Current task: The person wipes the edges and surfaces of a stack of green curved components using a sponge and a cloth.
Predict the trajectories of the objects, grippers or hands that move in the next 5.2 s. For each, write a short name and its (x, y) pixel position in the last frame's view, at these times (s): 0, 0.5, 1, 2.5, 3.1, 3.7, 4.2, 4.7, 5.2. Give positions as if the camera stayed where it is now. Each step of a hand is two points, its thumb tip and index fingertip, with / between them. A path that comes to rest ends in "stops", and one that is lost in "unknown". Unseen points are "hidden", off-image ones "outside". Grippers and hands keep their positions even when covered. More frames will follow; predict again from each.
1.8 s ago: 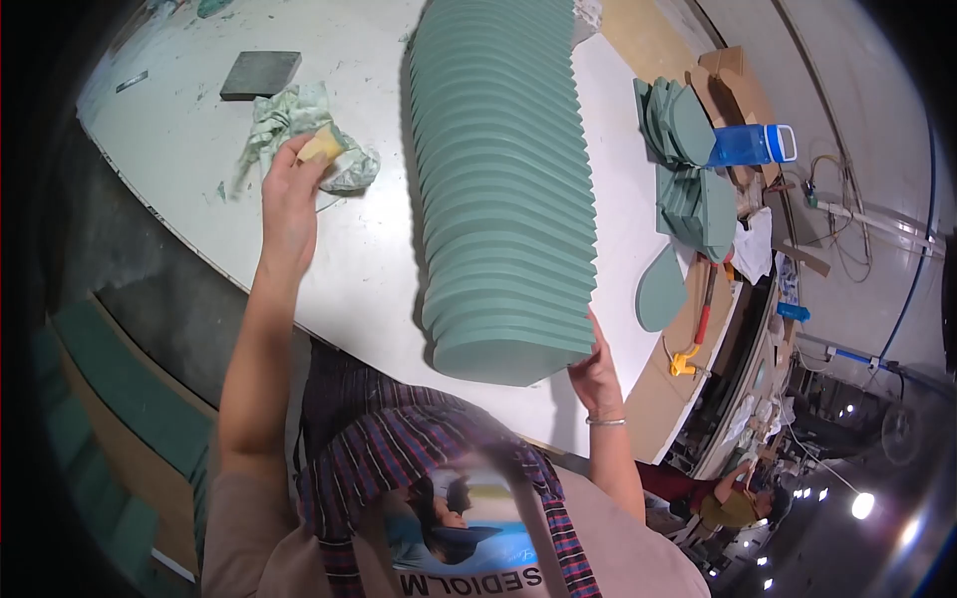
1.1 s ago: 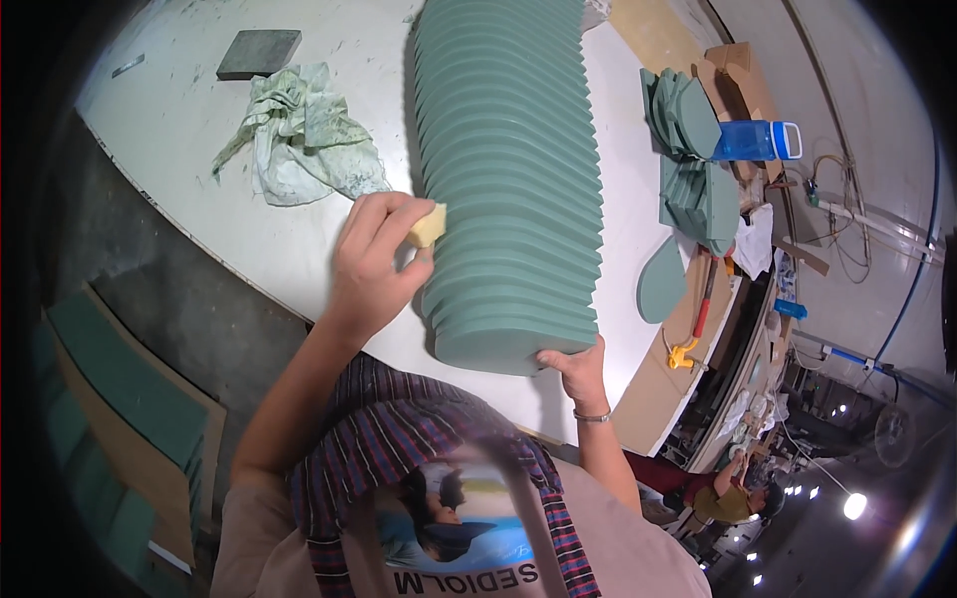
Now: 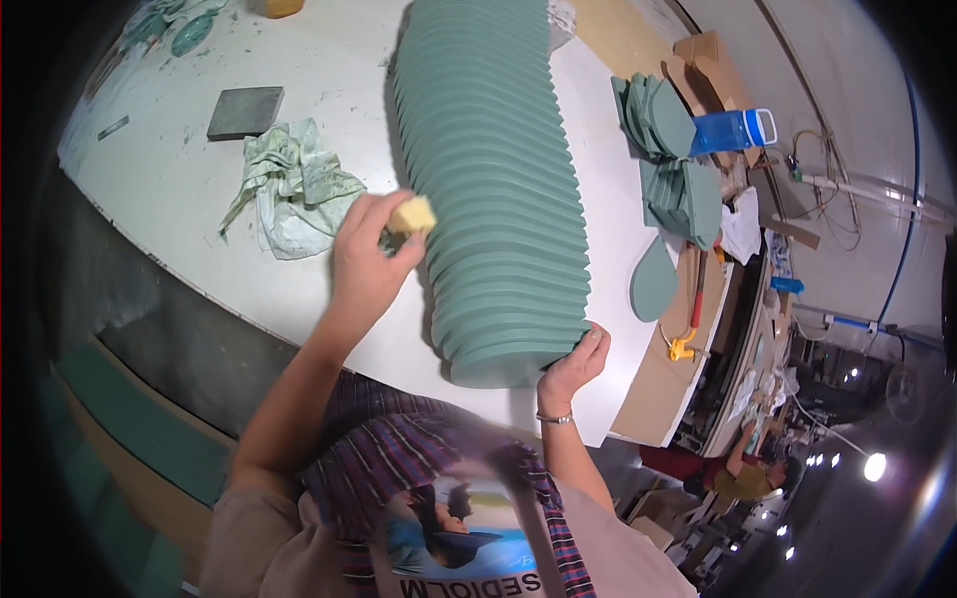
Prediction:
yellow sponge with green stain: (413, 240) (426, 198) (410, 254) (391, 214) (406, 154) (409, 163) (415, 109) (411, 119) (426, 77)

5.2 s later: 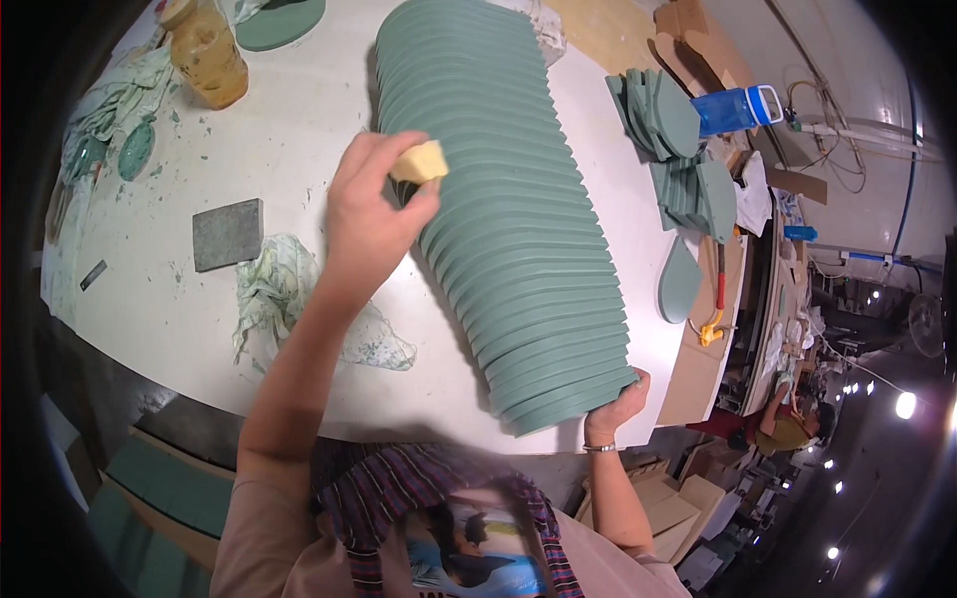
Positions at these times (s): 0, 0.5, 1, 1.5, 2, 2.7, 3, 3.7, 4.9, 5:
yellow sponge with green stain: (420, 163) (422, 166) (574, 166) (461, 139) (504, 128) (529, 131) (411, 118) (561, 127) (433, 87) (451, 83)
left hand: (423, 184)/(423, 141) (416, 186)/(415, 144) (559, 177)/(578, 147) (451, 165)/(465, 128) (498, 146)/(513, 117) (521, 148)/(543, 121) (405, 133)/(420, 97) (539, 129)/(571, 110) (428, 97)/(440, 67) (452, 94)/(459, 60)
right hand: (643, 379)/(625, 371) (638, 380)/(622, 372) (632, 380)/(614, 373) (621, 386)/(610, 374) (611, 392)/(610, 377) (611, 389)/(606, 375) (611, 390)/(609, 375) (609, 388)/(606, 374) (622, 384)/(612, 373) (620, 384)/(608, 373)

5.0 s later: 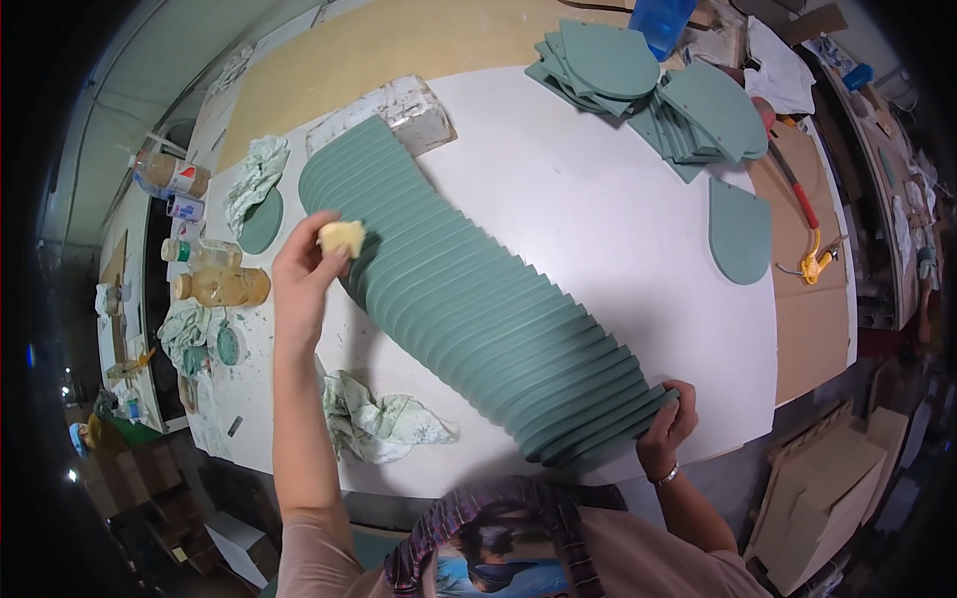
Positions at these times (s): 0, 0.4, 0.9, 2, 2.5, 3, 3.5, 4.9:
yellow sponge with green stain: (342, 238) (351, 257) (343, 264) (346, 304) (371, 308) (391, 336) (345, 293) (359, 194)
left hand: (344, 247)/(339, 215) (356, 269)/(347, 243) (354, 270)/(336, 258) (360, 307)/(347, 303) (376, 313)/(367, 307) (398, 333)/(389, 327) (354, 300)/(335, 292) (373, 203)/(361, 183)

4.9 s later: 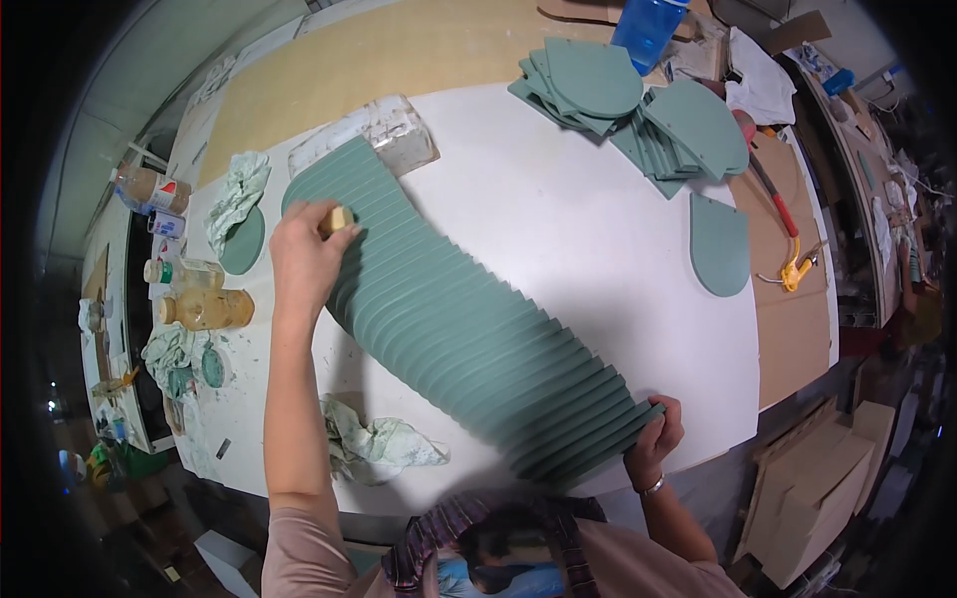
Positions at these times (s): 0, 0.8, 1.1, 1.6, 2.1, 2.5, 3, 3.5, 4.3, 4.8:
yellow sponge with green stain: (338, 220) (414, 212) (419, 206) (310, 285) (333, 267) (381, 237) (328, 281) (327, 275) (424, 203) (356, 240)
left hand: (353, 229)/(340, 209) (407, 219)/(420, 195) (416, 217)/(425, 191) (314, 289)/(305, 270) (350, 271)/(336, 254) (388, 243)/(381, 226) (335, 284)/(329, 268) (328, 278)/(323, 260) (415, 207)/(428, 191) (361, 246)/(355, 226)

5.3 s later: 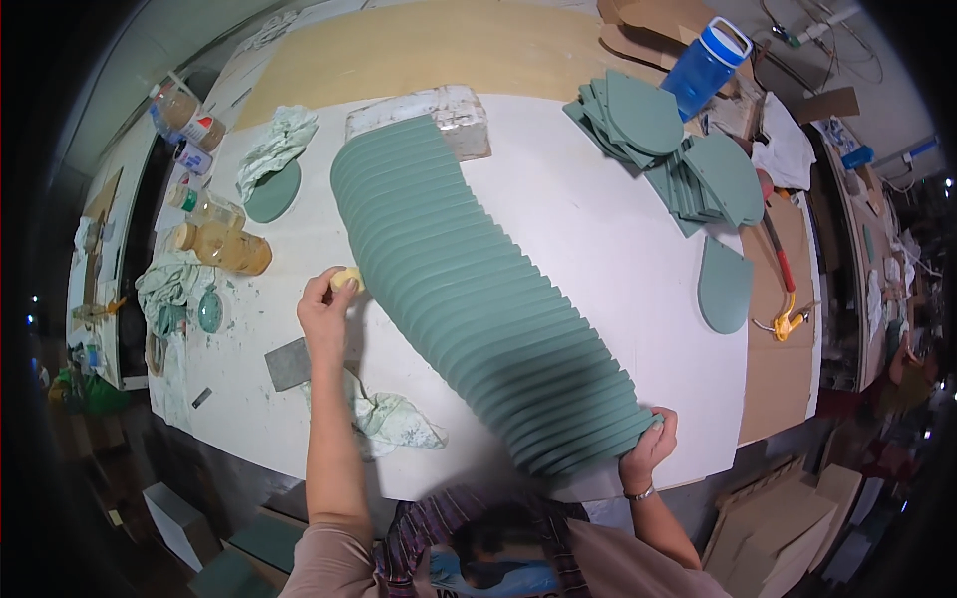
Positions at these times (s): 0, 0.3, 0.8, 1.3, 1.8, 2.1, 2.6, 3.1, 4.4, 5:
yellow sponge with green stain: (345, 281) (362, 247) (431, 181) (350, 209) (420, 154) (445, 134) (402, 149) (339, 184) (372, 136) (311, 160)
left hand: (349, 280)/(342, 268) (372, 252)/(360, 234) (441, 194)/(427, 172) (355, 217)/(348, 199) (426, 163)/(420, 146) (446, 144)/(439, 126) (405, 154)/(398, 138) (348, 187)/(339, 176) (383, 140)/(377, 124) (311, 158)/(305, 139)

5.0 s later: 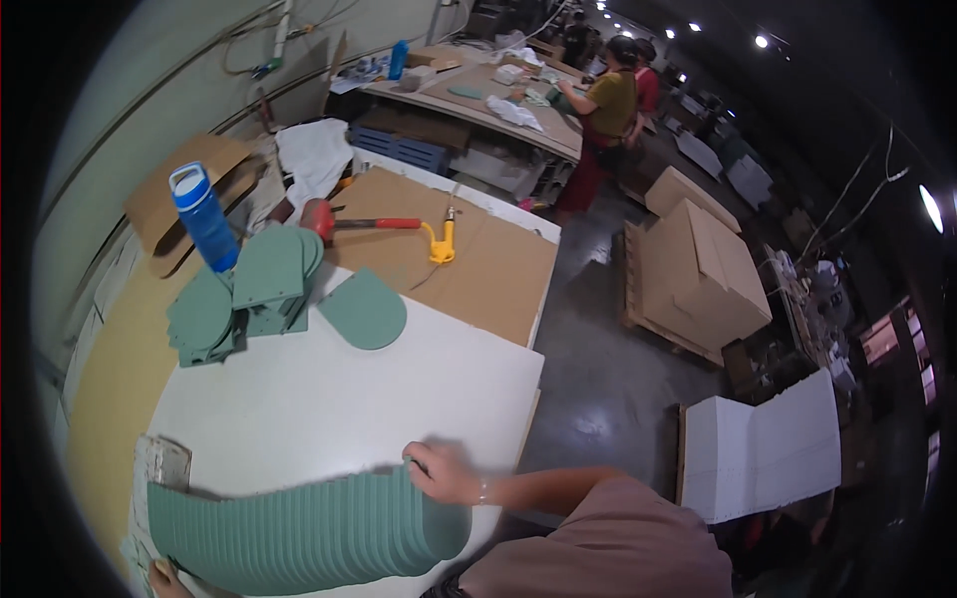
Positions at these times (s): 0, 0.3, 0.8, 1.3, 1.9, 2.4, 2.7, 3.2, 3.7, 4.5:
yellow sponge with green stain: (163, 568) outside outside outside outside outside outside outside outside hidden
small thin scraper: hidden hidden hidden hidden (441, 585) outside outside outside outside hidden
left hand: (161, 568)/(147, 562) outside/(194, 596) outside outside outside outside outside outside outside unknown
right hand: (409, 467)/(408, 460) (403, 464)/(405, 459) (397, 463)/(396, 457) (412, 457)/(407, 438) (446, 587)/(433, 584) outside outside outside outside unknown

